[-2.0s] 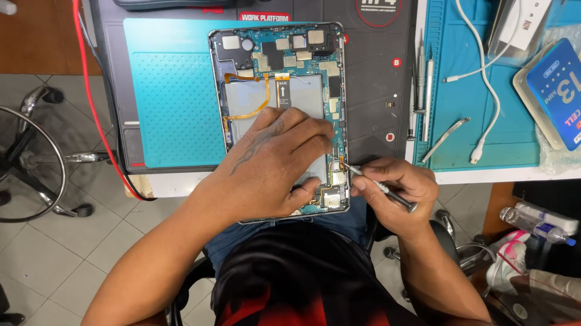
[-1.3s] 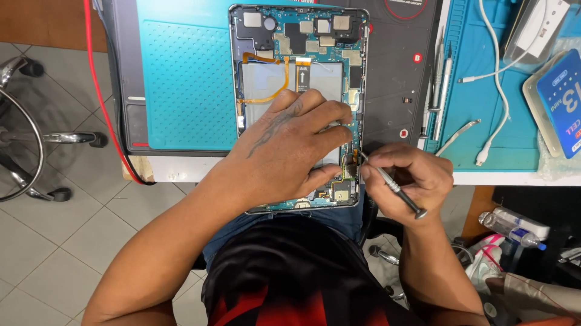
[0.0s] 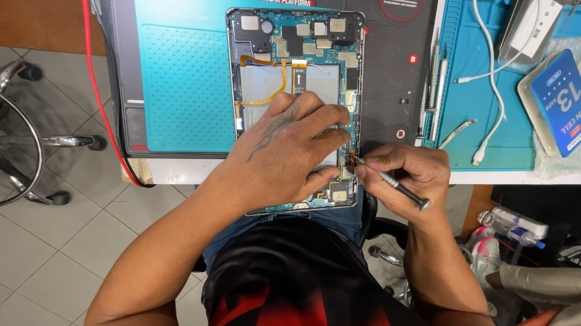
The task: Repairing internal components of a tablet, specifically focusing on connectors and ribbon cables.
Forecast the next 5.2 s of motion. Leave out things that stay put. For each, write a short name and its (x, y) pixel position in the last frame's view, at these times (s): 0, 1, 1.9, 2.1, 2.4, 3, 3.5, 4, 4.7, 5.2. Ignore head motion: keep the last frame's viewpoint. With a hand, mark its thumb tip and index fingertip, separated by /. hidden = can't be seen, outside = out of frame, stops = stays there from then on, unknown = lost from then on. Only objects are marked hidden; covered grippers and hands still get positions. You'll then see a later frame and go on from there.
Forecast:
left hand: (335, 175)/(342, 136) (333, 174)/(343, 138) (326, 184)/(344, 159) stops

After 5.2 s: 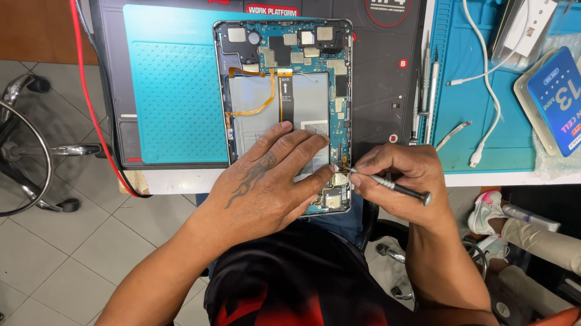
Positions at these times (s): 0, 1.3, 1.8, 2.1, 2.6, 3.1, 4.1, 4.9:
opened tablet with exposed battery and circuit board: (286, 119) (286, 118) (286, 119) (288, 120) (290, 123) (294, 124) (293, 146) (240, 114)
silver and black precision screwdriver: (389, 184) (387, 187) (386, 189) (409, 186) (428, 176) (430, 175) (429, 172) (427, 184)
left hand: (317, 192)/(329, 168) (318, 192)/(333, 165) (322, 196)/(333, 166) (322, 196)/(327, 174) (290, 193)/(322, 174) (295, 217)/(316, 193) (257, 228)/(278, 230) (180, 176)/(122, 140)
right hand: (353, 180)/(363, 177) (353, 179)/(362, 181) (353, 180)/(358, 185) (374, 173)/(388, 171) (407, 163)/(415, 155) (406, 163)/(412, 155) (411, 161)/(417, 155) (415, 171)/(424, 163)

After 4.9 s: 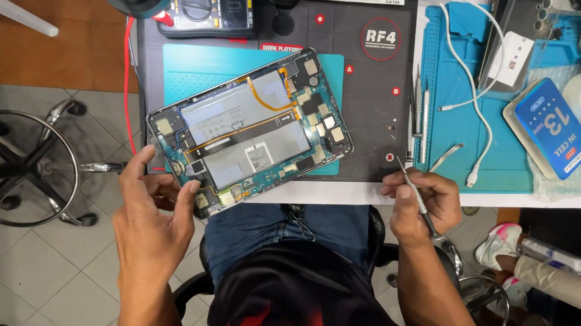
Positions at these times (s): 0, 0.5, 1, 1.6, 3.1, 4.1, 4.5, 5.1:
silver and black precision screwdriver: (418, 200) (399, 206) (366, 182) (362, 181) (359, 184) stops
left hand: (194, 184)/(149, 151) (308, 189)/(295, 169) (289, 163)/(305, 150) (292, 166)/(307, 151) (306, 169)/(296, 148) (303, 169)/(299, 151) (302, 168)/(298, 150) (276, 168)/(304, 151)
right hand: (406, 188)/(415, 181) (374, 189)/(386, 185) (339, 167)/(349, 167) (336, 166)/(345, 166) (332, 166)/(340, 167) stops

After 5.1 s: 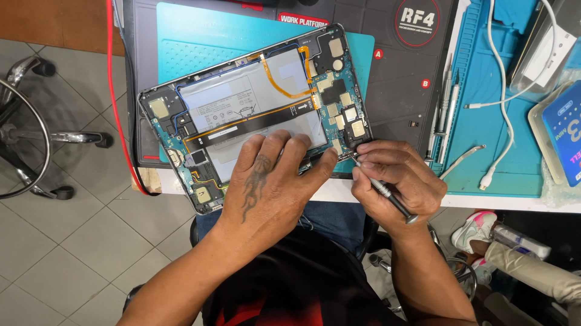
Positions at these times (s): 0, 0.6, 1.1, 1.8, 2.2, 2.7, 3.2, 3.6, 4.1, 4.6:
silver and black precision screwdriver: (383, 189) (386, 188) (384, 185) (388, 180) (381, 181) (380, 180) (382, 178) (381, 178) (382, 181) (380, 173)
left hand: (292, 166)/(327, 150) (291, 165)/(327, 149) (298, 165)/(328, 148) (304, 163)/(329, 149) (299, 162)/(327, 149) (296, 165)/(326, 148) (297, 166)/(326, 149) (296, 165)/(327, 149) (300, 162)/(328, 150) (302, 162)/(328, 150)
right hand: (354, 167)/(364, 169) (354, 168)/(365, 167) (352, 168)/(363, 169) (359, 165)/(370, 165) (348, 163)/(361, 164) (348, 165)/(359, 164) (349, 159)/(363, 162) (349, 161)/(362, 161) (350, 163)/(362, 164) (351, 155)/(363, 156)

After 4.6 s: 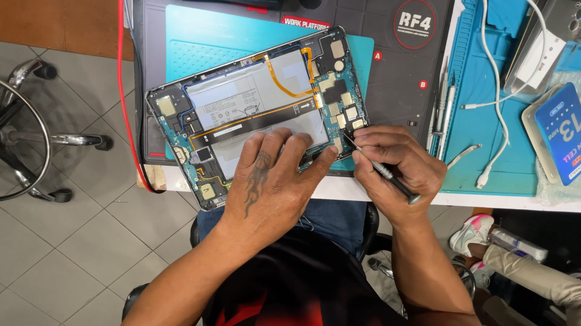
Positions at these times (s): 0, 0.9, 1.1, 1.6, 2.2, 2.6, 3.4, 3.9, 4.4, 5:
silver and black precision screwdriver: (381, 169) (379, 170) (379, 168) (387, 172) (389, 178) (387, 177) (385, 177) (375, 176) (369, 175) (368, 175)
left hand: (306, 159)/(331, 147) (305, 159)/(330, 146) (305, 158)/(329, 146) (326, 183)/(320, 156) (303, 124)/(317, 132) (302, 123)/(315, 133) (295, 131)/(332, 121) (296, 129)/(331, 123) (296, 128)/(328, 122) (307, 128)/(327, 119)
right hand: (353, 153)/(365, 153) (349, 154)/(361, 155) (350, 151)/(362, 151) (360, 156)/(371, 156) (361, 162)/(371, 160) (359, 160)/(371, 161) (358, 160)/(370, 160) (347, 155)/(357, 157) (340, 155)/(348, 155) (340, 156)/(348, 155)

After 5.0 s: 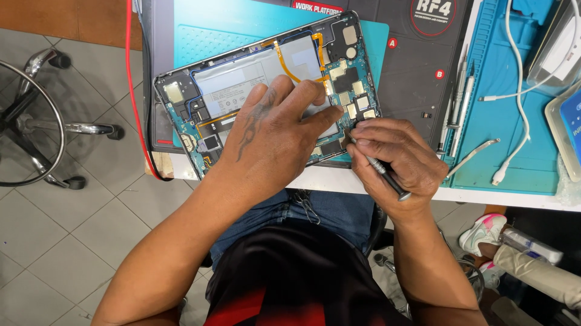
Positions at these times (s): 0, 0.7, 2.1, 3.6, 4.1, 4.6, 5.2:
left hand: (315, 118)/(336, 108) (308, 117)/(341, 109) (342, 115)/(335, 107) stops

